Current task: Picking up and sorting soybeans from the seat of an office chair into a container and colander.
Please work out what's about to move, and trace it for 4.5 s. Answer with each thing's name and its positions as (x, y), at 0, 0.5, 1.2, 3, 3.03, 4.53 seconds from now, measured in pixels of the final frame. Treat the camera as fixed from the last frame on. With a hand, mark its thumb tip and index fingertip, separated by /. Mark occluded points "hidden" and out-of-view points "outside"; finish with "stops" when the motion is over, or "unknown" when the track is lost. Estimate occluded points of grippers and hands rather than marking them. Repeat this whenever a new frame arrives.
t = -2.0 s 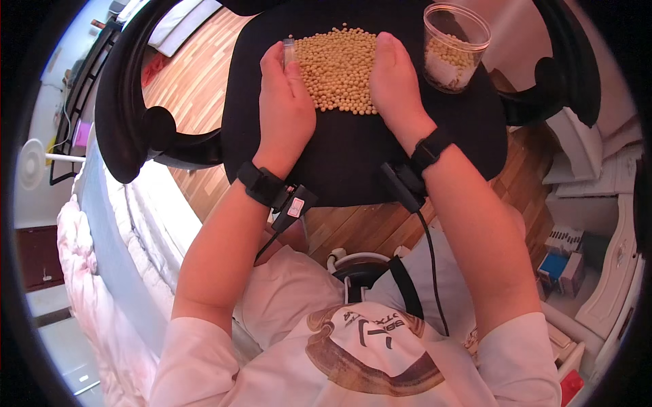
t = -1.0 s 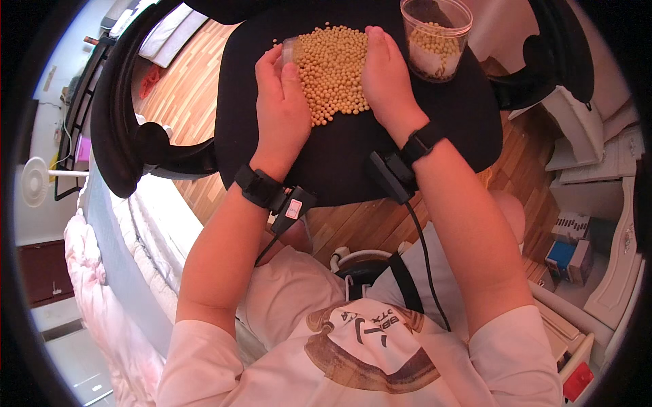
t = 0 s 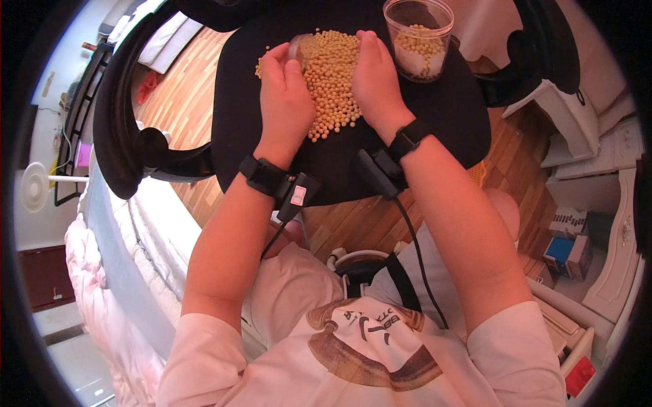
clear plastic jar: (420, 40) (420, 40) (420, 40) (420, 40) (420, 40) (372, 62)
round clear plastic lid: (304, 49) (311, 59) (227, 53) (247, 42) stops
pile of soybeans: (331, 79) (332, 83) (323, 78) (345, 71) (346, 70) (323, 101)
left hand: (292, 61)/(291, 48) (286, 64)/(288, 48) (222, 64)/(220, 55) (359, 119)/(353, 61) (359, 118)/(354, 63) (340, 29)/(328, 33)
right hand: (367, 31)/(351, 34) (377, 33)/(361, 31) (381, 34)/(360, 40) (394, 78)/(401, 63) (406, 72)/(411, 61) (376, 95)/(380, 23)

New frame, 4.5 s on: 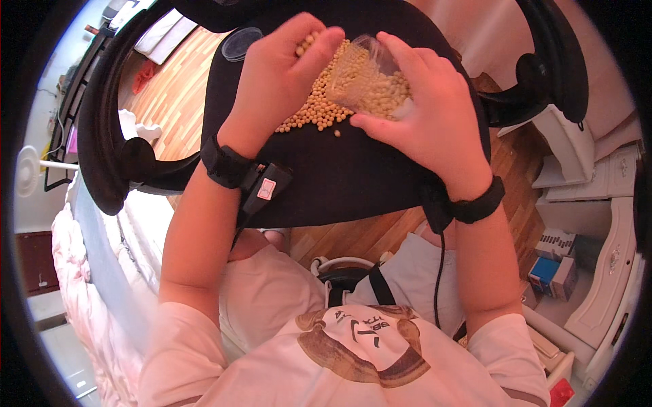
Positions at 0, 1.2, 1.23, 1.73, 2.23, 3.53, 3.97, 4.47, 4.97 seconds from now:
clear plastic jar: (369, 79) (352, 79) (352, 78) (370, 76) (446, 63) (376, 59) (316, 75) (330, 67) (372, 46)
pile of soybeans: (320, 100) (320, 100) (320, 100) (320, 100) (320, 100) (327, 87) (288, 107) stops
left hand: (338, 41)/(325, 43) (295, 27)/(327, 42) (312, 36)/(335, 45) (350, 69)/(354, 21) (305, 128)/(271, 63) (316, 58)/(301, 66) outside/(291, 12) (279, 11)/(300, 22) (261, 66)/(276, 52)
right hand: (370, 114)/(383, 38) (329, 118)/(363, 40) (330, 117)/(367, 38) (327, 111)/(373, 22) (421, 61)/(464, 29) (364, 85)/(409, 22) (309, 110)/(330, 38) (315, 106)/(347, 33) (353, 73)/(408, 13)

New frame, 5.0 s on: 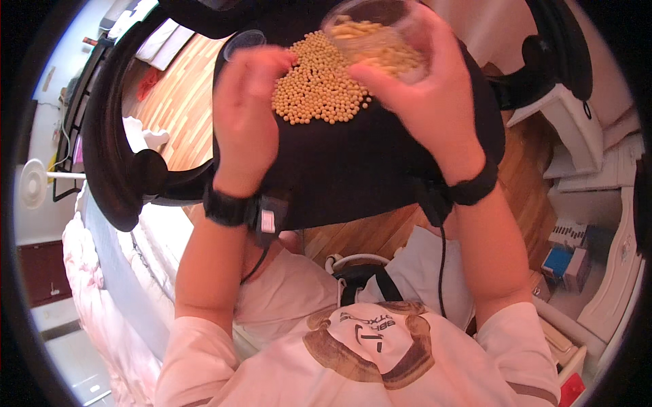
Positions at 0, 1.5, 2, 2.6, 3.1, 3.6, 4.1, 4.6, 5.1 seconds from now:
clear plastic jar: (376, 43) (376, 54) (332, 74) (350, 58) (451, 47) (437, 49) (410, 43) (346, 73) (358, 63)
pile of soybeans: (319, 83) (319, 83) (319, 83) (319, 83) (319, 83) (356, 61) (350, 72) stops
left hand: (264, 70)/(278, 54) (284, 12)/(286, 37) outside/(307, 14) (236, 2)/(307, 12) (339, 112)/(299, 62) (352, 90)/(344, 70) (342, 53)/(326, 52) outside/(334, 7) outside/(349, 15)
right hand: (358, 72)/(410, 7) (364, 85)/(398, 15) (324, 113)/(347, 37) (333, 97)/(370, 30) (426, 40)/(465, 24) (416, 49)/(451, 25) (394, 74)/(431, 13) (330, 115)/(362, 37) (338, 104)/(375, 29)

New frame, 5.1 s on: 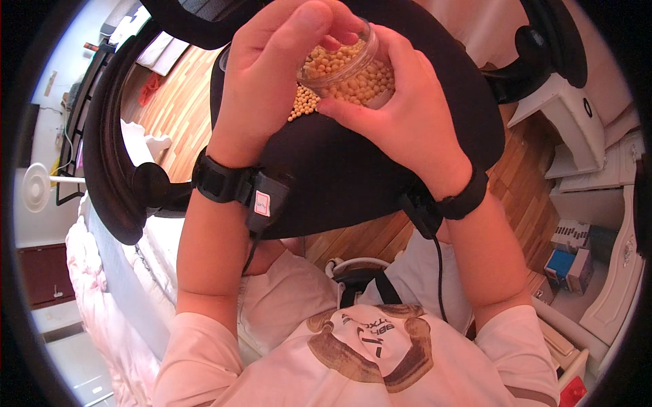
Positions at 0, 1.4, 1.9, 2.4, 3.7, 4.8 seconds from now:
clear plastic jar: (349, 67) (425, 45) (418, 43) (335, 94) (331, 95) (438, 42)
pile of soybeans: (304, 102) (367, 63) (343, 59) (343, 59) (343, 59) (348, 70)
left hand: (290, 1)/(337, 19) (347, 93)/(334, 82) (329, 68)/(315, 81) (266, 3)/(286, 48) (275, 37)/(292, 50) (321, 51)/(307, 35)
right hand: (330, 109)/(366, 33) (408, 56)/(455, 23) (400, 67)/(450, 9) (323, 138)/(341, 54) (321, 139)/(343, 56) (416, 40)/(463, 26)

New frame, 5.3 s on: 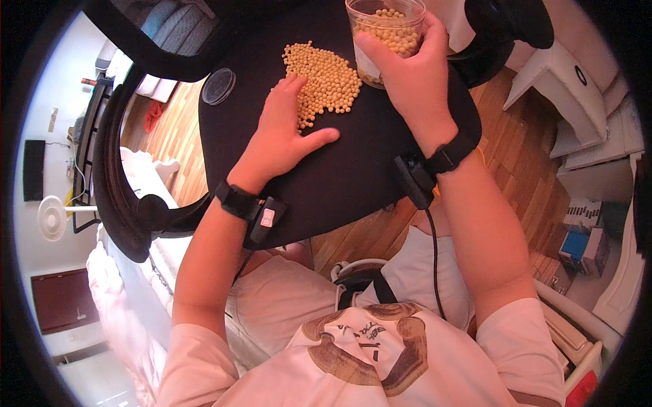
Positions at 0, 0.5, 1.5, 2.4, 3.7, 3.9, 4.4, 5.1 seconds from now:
clear plastic jar: (385, 38) (402, 37) (348, 68) (281, 117) hidden hidden (358, 59) (391, 44)
pile of soybeans: (322, 81) (322, 72) (273, 71) (273, 71) (273, 71) (273, 71) (273, 71) (319, 77)
left hand: (332, 134)/(304, 79) (352, 97)/(342, 67) (267, 58)/(263, 74) (230, 69)/(248, 74) (207, 96)/(252, 100) (228, 94)/(232, 54) (245, 121)/(237, 86) (329, 104)/(299, 57)
right hand: (365, 37)/(409, 8) (379, 32)/(427, 11) (327, 84)/(359, 30) (278, 157)/(284, 79) unknown

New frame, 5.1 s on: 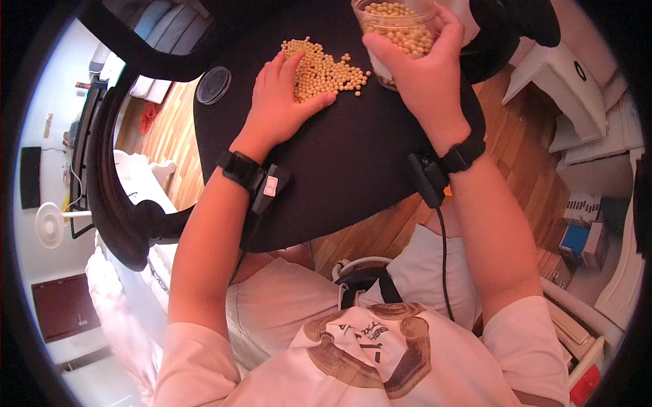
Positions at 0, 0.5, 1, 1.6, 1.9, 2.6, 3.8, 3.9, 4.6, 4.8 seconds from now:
clear plastic jar: (397, 38) (389, 35) (388, 40) (379, 56) (369, 76) (301, 145) (291, 156) (290, 155) (292, 150) hidden
pile of soybeans: (321, 71) (335, 65) (333, 66) (284, 89) stops
left hand: (330, 100)/(298, 52) (335, 76)/(321, 38) (323, 77)/(312, 68) (304, 106)/(287, 116) (286, 84)/(281, 97) (220, 60)/(242, 98) (213, 101)/(277, 105) (212, 101)/(278, 103) (204, 115)/(267, 99) (202, 115)/(265, 100)
right hand: (372, 37)/(427, 3) (367, 45)/(421, 5) (364, 51)/(416, 6) (357, 69)/(404, 15) (352, 93)/(387, 22) (288, 175)/(299, 96) (290, 190)/(291, 108) (291, 190)/(291, 108) (294, 185)/(291, 99) unknown

